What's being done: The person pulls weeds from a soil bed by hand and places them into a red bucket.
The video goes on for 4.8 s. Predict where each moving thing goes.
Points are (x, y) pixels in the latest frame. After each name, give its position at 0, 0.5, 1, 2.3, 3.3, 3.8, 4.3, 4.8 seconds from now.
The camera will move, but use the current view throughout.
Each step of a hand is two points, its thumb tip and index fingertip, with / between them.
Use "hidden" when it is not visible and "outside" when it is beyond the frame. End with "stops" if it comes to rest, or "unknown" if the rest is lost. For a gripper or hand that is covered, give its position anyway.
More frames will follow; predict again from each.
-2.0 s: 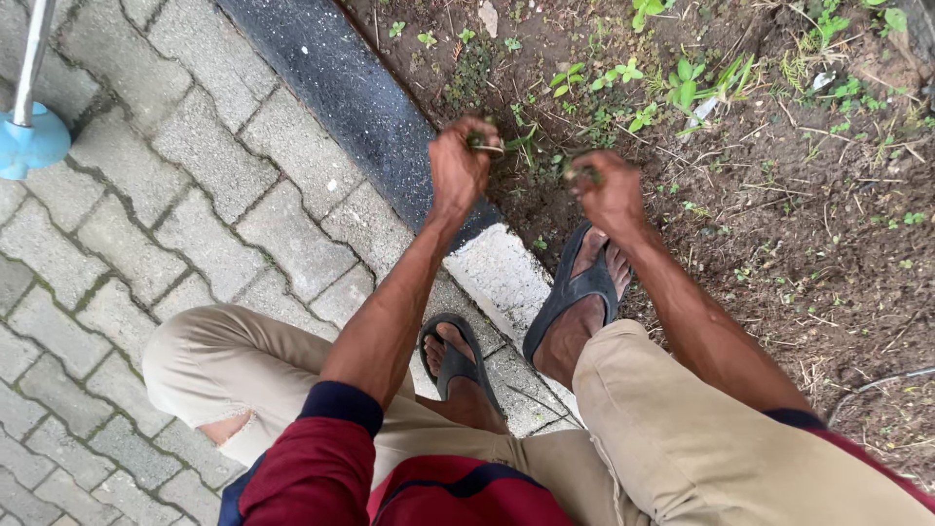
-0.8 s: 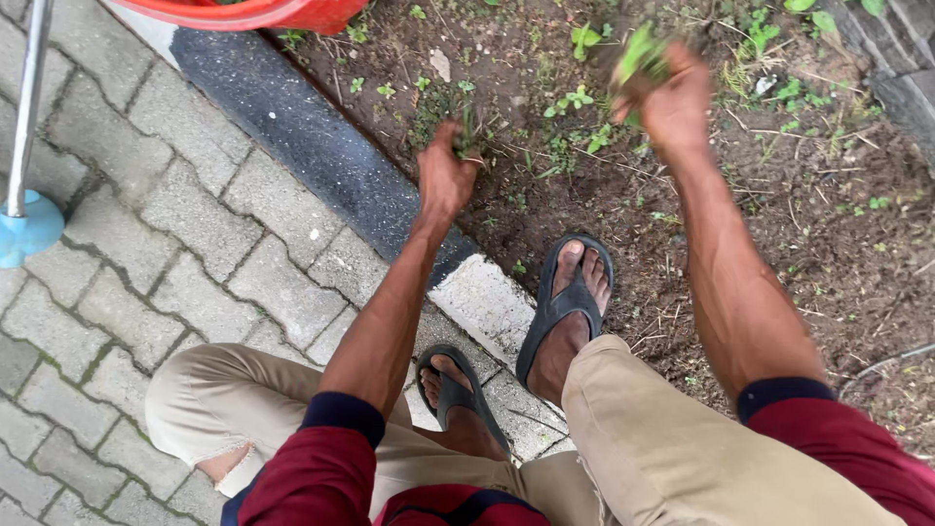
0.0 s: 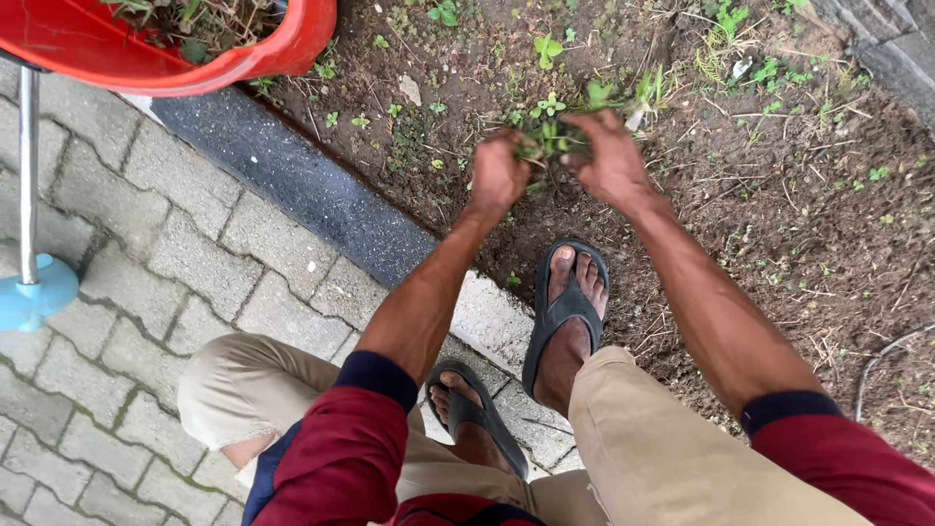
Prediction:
bunch of leafy weeds: (529, 146) (474, 154) (540, 89) (448, 133) (532, 85) (532, 173) (442, 121) (534, 123)
bunch of bright green weeds: (602, 102) (650, 108) (640, 91) (560, 96) (678, 78) (587, 45) (558, 107) (615, 47)
left hand: (518, 149)/(527, 142) (500, 141)/(494, 135) (556, 87)/(559, 70) (463, 140)/(461, 128) (519, 57)/(528, 45) (551, 182)/(549, 176) (436, 128)/(450, 105) (528, 120)/(533, 98)
right hand: (576, 150)/(560, 115) (651, 117)/(655, 101) (647, 118)/(670, 69) (563, 109)/(567, 78) (687, 96)/(681, 87) (604, 62)/(594, 33) (564, 122)/(558, 92) (631, 48)/(608, 30)

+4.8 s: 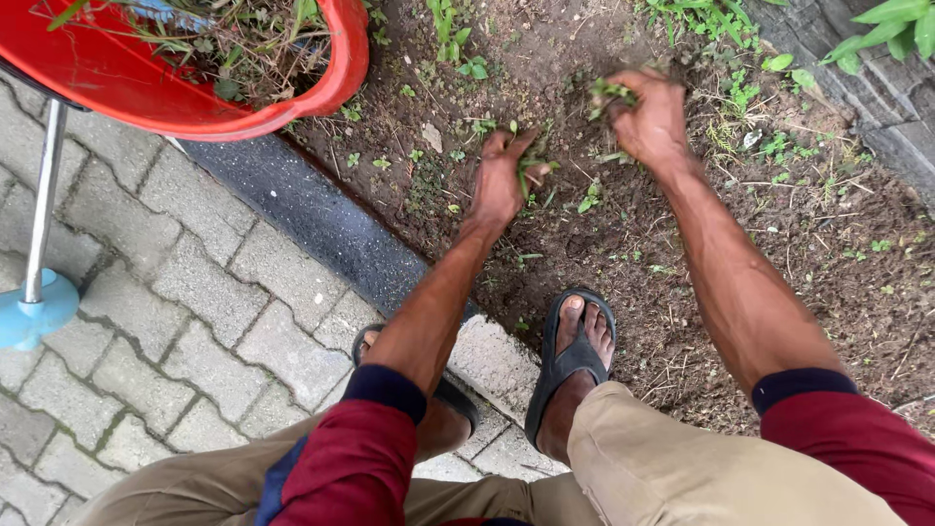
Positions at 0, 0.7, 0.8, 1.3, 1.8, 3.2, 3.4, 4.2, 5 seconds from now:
bunch of leafy weeds: (532, 164) (430, 145) (439, 131) (487, 133) (461, 32) outside (138, 89) hidden hidden
bunch of bright green weeds: (611, 96) (543, 79) (521, 101) (487, 66) (554, 27) hidden hidden hidden hidden
left hand: (526, 161)/(531, 140) (428, 139)/(437, 124) (443, 124)/(444, 110) (484, 137)/(493, 124) (445, 45)/outside (70, 104)/(44, 98) (176, 130)/(160, 112) (398, 180)/(391, 171) (460, 248)/(459, 237)
right hand: (626, 98)/(604, 81) (553, 79)/(539, 63) (540, 92)/(518, 81) (500, 79)/(483, 54) (531, 41)/(535, 20) unknown

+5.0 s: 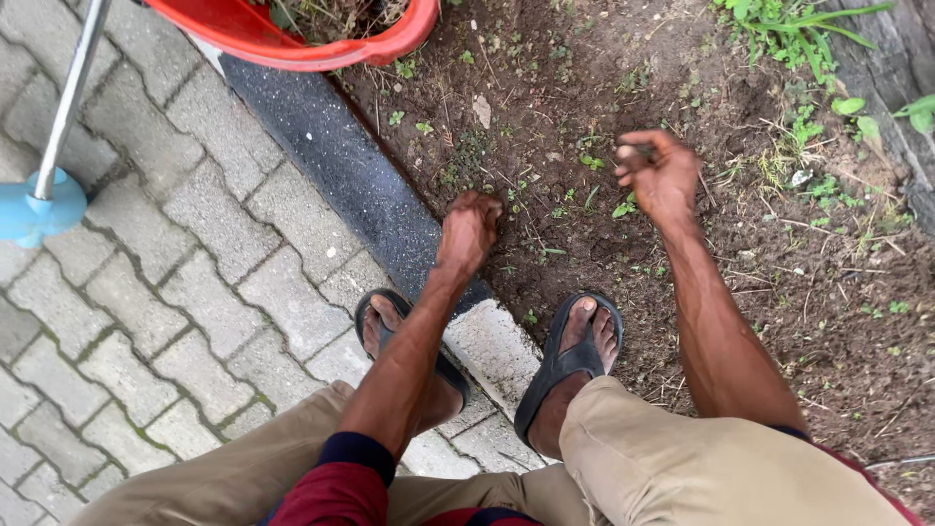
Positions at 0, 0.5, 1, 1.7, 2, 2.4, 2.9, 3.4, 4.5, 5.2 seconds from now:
small wad of dark weeds: hidden hidden (546, 113) (544, 224) (486, 195) (481, 190) (527, 181) (543, 151) (588, 92) (621, 104)
bunch of long-leaved weeds with roots: hidden hidden (670, 148) (640, 161) (613, 187) (552, 225) (732, 83) (704, 5) (844, 115) (739, 61)
left hand: (497, 216)/(497, 205) (528, 152)/(543, 144) (557, 111)/(567, 99) (555, 242)/(562, 212) (487, 193)/(496, 194) (486, 189)/(492, 169) (540, 177)/(536, 174) (563, 153)/(571, 137) (599, 97)/(623, 72) (635, 113)/(656, 94)
right hand: (618, 152)/(614, 138) (662, 140)/(659, 135) (672, 152)/(666, 146) (637, 165)/(634, 158) (609, 197)/(600, 191) (567, 230)/(549, 217) (715, 82)/(722, 71) (717, 17)/(704, 11) (822, 110)/(811, 105) (754, 67)/(748, 64)

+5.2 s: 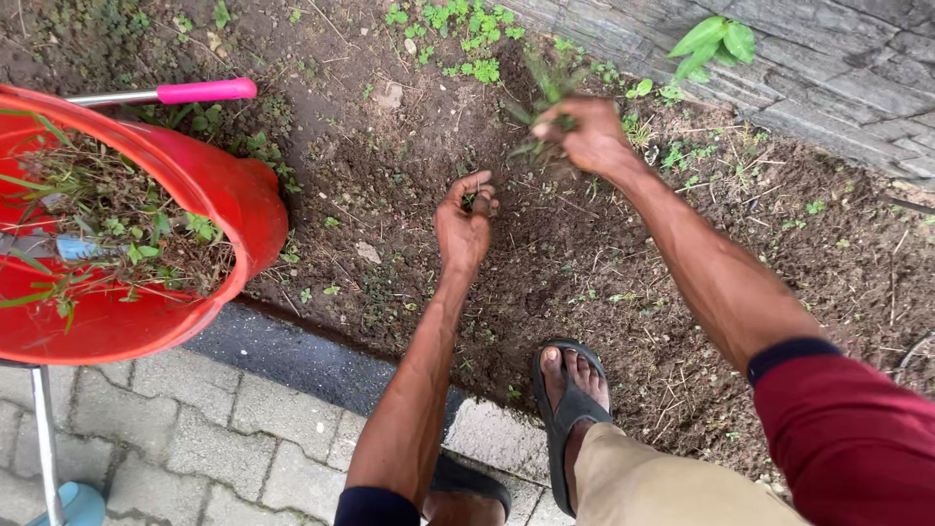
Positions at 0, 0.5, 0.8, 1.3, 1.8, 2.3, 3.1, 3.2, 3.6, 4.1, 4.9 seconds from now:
small wad of dark weeds: (469, 200) (477, 203) (466, 207) (465, 210) (459, 209) (467, 203) (494, 205) (497, 206) (487, 209) (510, 213) (506, 199)
bunch of long-leaved weeds with roots: (548, 114) (596, 79) (679, 113) (638, 81) (653, 103) (602, 196) (627, 149) (624, 113) (594, 187) (699, 145) (671, 185)
left hand: (485, 200)/(492, 178) (491, 202)/(496, 181) (485, 205)/(491, 185) (481, 210)/(488, 188) (474, 204)/(480, 185) (483, 201)/(488, 184) (502, 201)/(505, 178) (508, 202)/(513, 183) (502, 206)/(506, 193) (523, 206)/(526, 192) (523, 195)/(525, 179)
right hand: (562, 113)/(556, 113) (582, 87)/(578, 82) (654, 112)/(654, 113) (620, 89)/(614, 90) (640, 101)/(655, 85) (600, 195)/(588, 198) (612, 140)/(603, 132) (605, 112)/(611, 88) (578, 185)/(568, 184) (669, 149)/(661, 125) (643, 177)/(640, 169)

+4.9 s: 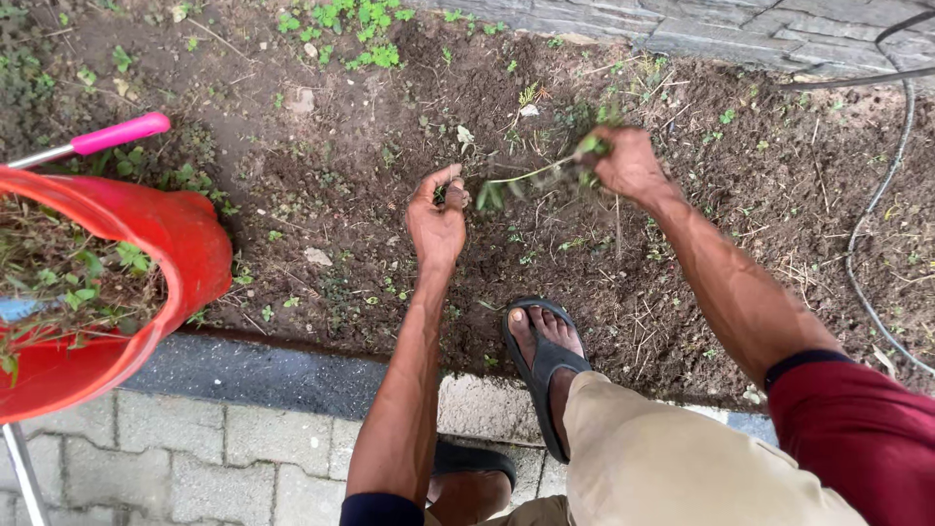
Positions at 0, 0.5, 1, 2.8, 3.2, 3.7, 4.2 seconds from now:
small wad of dark weeds: (441, 193) (431, 200) (420, 204) hidden hidden hidden hidden
bunch of long-leaved weeds with roots: (589, 149) (544, 193) (568, 97) (98, 230) stops
bunch of clover-like weeds: hidden hidden hidden hidden hidden (433, 20) (389, 2)
left hand: (457, 186)/(457, 169) (447, 189)/(447, 174) (431, 194)/(429, 179) (53, 300)/(52, 308) (176, 256)/(160, 254) (160, 159)/(35, 132) (174, 183)/(48, 142)
right hand: (580, 146)/(576, 138) (539, 149)/(535, 152) (559, 84)/(555, 82) (291, 174)/(281, 163) (425, 113)/(416, 104) (430, 13)/(426, 8) (398, 1)/outside

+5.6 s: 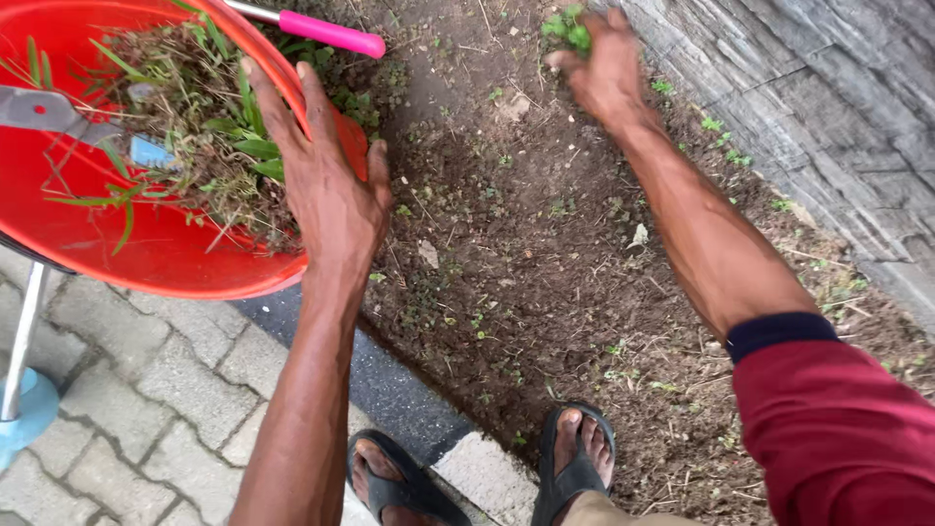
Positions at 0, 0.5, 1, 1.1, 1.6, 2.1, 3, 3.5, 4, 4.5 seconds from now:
bunch of clover-like weeds: (567, 29) (555, 135) (588, 112) (588, 71) (627, 83) (665, 97) (603, 213) (677, 145) (759, 186) (645, 208)
left hand: (368, 149)/(297, 74) (374, 152)/(303, 73) (369, 151)/(303, 83) (371, 146)/(304, 77) (368, 147)/(300, 75) (358, 138)/(312, 68) (538, 202)/(544, 189) (601, 244)/(620, 249) (571, 306)/(573, 301) (569, 284)/(572, 277)
right hand: (560, 63)/(570, 24) (562, 130)/(545, 132) (565, 96)/(564, 82) (575, 86)/(576, 71) (616, 83)/(612, 66) (666, 105)/(653, 84) (596, 216)/(582, 207) (649, 157)/(655, 131) (741, 177)/(740, 169) (636, 217)/(618, 210)

